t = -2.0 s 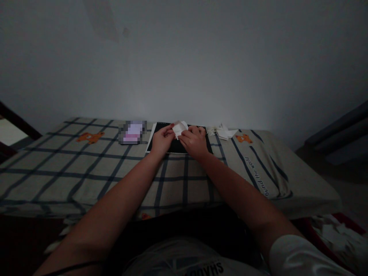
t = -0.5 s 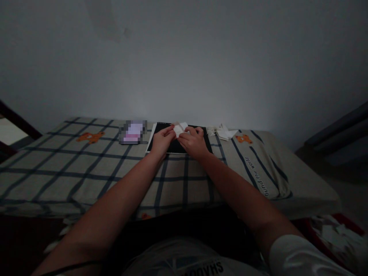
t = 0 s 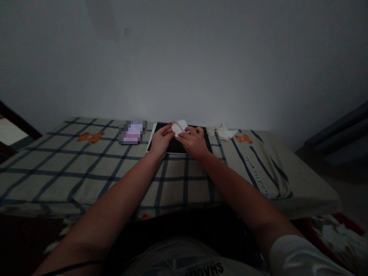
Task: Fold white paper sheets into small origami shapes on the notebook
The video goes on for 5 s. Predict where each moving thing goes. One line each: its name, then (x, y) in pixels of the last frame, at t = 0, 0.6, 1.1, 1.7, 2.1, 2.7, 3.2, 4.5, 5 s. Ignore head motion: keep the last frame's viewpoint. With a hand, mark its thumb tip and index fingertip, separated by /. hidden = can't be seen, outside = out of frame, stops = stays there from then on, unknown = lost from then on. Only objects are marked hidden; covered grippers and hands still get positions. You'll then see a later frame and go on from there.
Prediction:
left hand: (176, 134)/(173, 125) (177, 134)/(175, 132) (174, 132)/(169, 130) (178, 134)/(176, 134) (181, 133)/(178, 136) (181, 134)/(180, 138) (180, 134)/(180, 139) (180, 132)/(177, 129) (175, 131)/(173, 124)
right hand: (180, 141)/(176, 138) (181, 140)/(177, 138) (180, 135)/(185, 143) (184, 133)/(182, 138) (183, 134)/(182, 140) (184, 131)/(183, 141) (185, 132)/(185, 140) (189, 130)/(189, 139) (188, 132)/(186, 126)

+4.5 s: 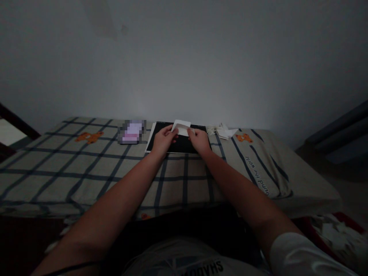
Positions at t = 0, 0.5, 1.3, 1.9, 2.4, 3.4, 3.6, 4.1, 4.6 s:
right hand: (189, 129)/(188, 138) (187, 131)/(185, 125) (185, 133)/(187, 125) (185, 131)/(186, 135) (182, 133)/(182, 137) (186, 131)/(185, 133) (186, 132)/(185, 134) (184, 130)/(183, 126) (185, 132)/(186, 127)

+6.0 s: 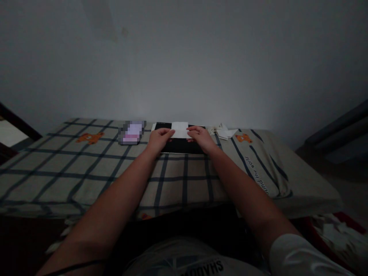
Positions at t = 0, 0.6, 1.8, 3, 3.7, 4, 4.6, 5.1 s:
left hand: (175, 131)/(174, 132) (175, 133)/(174, 132) (179, 136)/(177, 136) (176, 138)/(176, 137) (174, 136)/(175, 137) (177, 137)/(173, 141) (181, 138)/(178, 141) (179, 137)/(176, 140)
right hand: (188, 133)/(187, 130) (188, 133)/(188, 125) (186, 136)/(185, 138) (189, 136)/(190, 137) (189, 136)/(192, 139) (188, 136)/(191, 138) (184, 138)/(183, 138) (185, 137)/(189, 143)

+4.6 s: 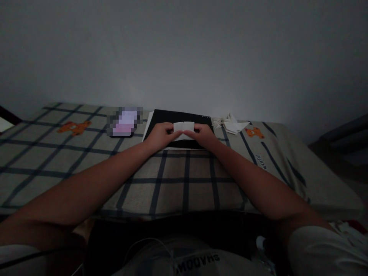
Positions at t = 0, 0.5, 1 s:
right hand: (185, 132)/(185, 132) (187, 131)/(191, 137) (189, 129)/(188, 133)

